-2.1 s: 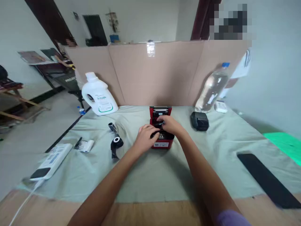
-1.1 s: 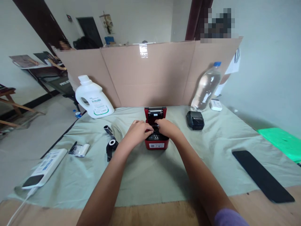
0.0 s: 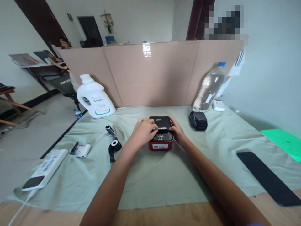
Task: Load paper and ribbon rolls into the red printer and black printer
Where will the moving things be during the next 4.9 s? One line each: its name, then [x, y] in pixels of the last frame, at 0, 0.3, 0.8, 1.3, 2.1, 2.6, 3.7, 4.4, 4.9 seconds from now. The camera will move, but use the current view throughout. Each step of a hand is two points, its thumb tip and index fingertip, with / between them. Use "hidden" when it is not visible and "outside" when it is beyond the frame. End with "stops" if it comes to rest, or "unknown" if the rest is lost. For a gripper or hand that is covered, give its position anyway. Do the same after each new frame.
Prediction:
red printer with black lid: [161, 134] [161, 133] [160, 132] [160, 133] [160, 132] [160, 133] [159, 132] [123, 124] [102, 120]
thin black ribbon roll: [110, 130] [110, 130] [110, 130] [110, 130] [110, 130] [107, 128] [96, 147] stops
left hand: [157, 129]/[158, 131] [154, 126]/[155, 125] [151, 130]/[150, 118] [151, 129]/[151, 117] [151, 130]/[152, 117] [111, 128]/[109, 126] [149, 130]/[151, 127] unknown
right hand: [169, 129]/[167, 116] [169, 129]/[166, 117] [169, 130]/[167, 117] [170, 127]/[167, 118] [170, 128]/[167, 119] [170, 127]/[167, 120] [161, 146]/[166, 124] unknown

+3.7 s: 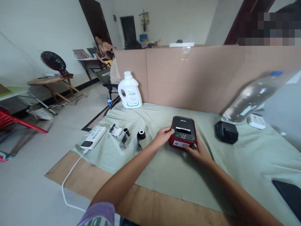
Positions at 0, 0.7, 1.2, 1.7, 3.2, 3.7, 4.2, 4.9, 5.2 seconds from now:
red printer with black lid: [183, 133] [150, 119] [133, 111] stops
small black printer: [226, 132] [226, 132] [226, 132] [223, 131] [182, 136] stops

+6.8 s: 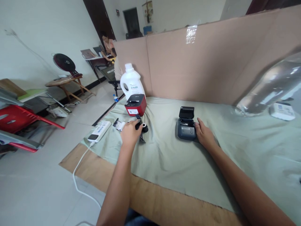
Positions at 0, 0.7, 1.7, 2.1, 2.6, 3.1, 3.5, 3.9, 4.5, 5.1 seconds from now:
small black printer: [186, 127] [188, 128] [188, 128] [191, 129] [191, 121] stops
black ribbon roll with thick white core: [144, 127] [150, 131] [151, 132] [161, 132] [174, 134] [179, 133] [181, 131] [179, 132] [187, 129] [193, 123]
left hand: [141, 125]/[138, 121] [153, 133]/[153, 133] [154, 135]/[153, 121] [164, 136]/[159, 119] [180, 140]/[172, 124] [168, 137]/[170, 127] [175, 139]/[172, 127] [173, 139]/[171, 126] [167, 138]/[173, 125] [172, 141]/[174, 135]
right hand: [196, 124]/[197, 119] [196, 124]/[196, 119] [196, 124]/[194, 120] [196, 121]/[193, 118] [175, 136]/[172, 133] [183, 139]/[176, 131] [186, 137]/[179, 130] [182, 136]/[179, 130] [186, 136]/[185, 116] [193, 130]/[191, 112]

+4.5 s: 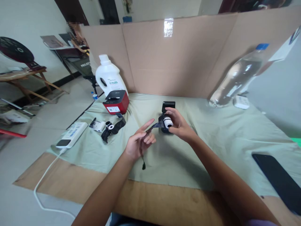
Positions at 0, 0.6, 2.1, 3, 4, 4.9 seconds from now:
small black printer: [166, 116] [166, 116] [166, 116] [166, 116] [166, 116] [172, 117]
black ribbon roll with thick white core: [167, 122] [173, 116] [172, 119] [169, 122] [169, 117] hidden
left hand: [147, 133]/[154, 120] [154, 135]/[157, 129] [163, 142]/[160, 133] [161, 136]/[160, 135] [170, 131]/[164, 124] [171, 134]/[166, 126]
right hand: [167, 129]/[165, 110] [173, 123]/[170, 105] [174, 118]/[172, 122] [170, 121]/[166, 121] [170, 113]/[167, 114] [173, 117]/[170, 115]

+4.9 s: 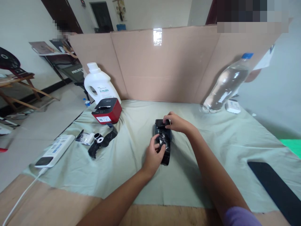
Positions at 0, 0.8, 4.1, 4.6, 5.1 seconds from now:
red printer with black lid: [107, 111] [107, 111] [113, 105] [159, 123] [162, 129]
small black printer: [163, 131] [162, 132] [208, 119] stops
left hand: [165, 145]/[159, 136] [165, 145]/[159, 135] [106, 107]/[105, 106] [150, 124]/[150, 125] [152, 131]/[151, 129]
right hand: [167, 126]/[163, 124] [164, 127]/[160, 120] [109, 113]/[122, 96] [158, 134]/[170, 114] [160, 140]/[174, 120]

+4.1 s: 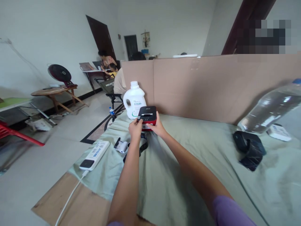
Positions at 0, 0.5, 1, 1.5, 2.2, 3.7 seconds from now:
red printer with black lid: [147, 118] [207, 147] [212, 154] [208, 150] [209, 150] [208, 155]
left hand: [141, 120]/[139, 118] [190, 142]/[188, 143] [192, 150]/[189, 148] [190, 150]/[186, 147] stops
right hand: [144, 125]/[156, 110] [197, 154]/[209, 134] [199, 161]/[213, 141] [198, 161]/[214, 142] [199, 162]/[212, 143] [199, 162]/[208, 145]

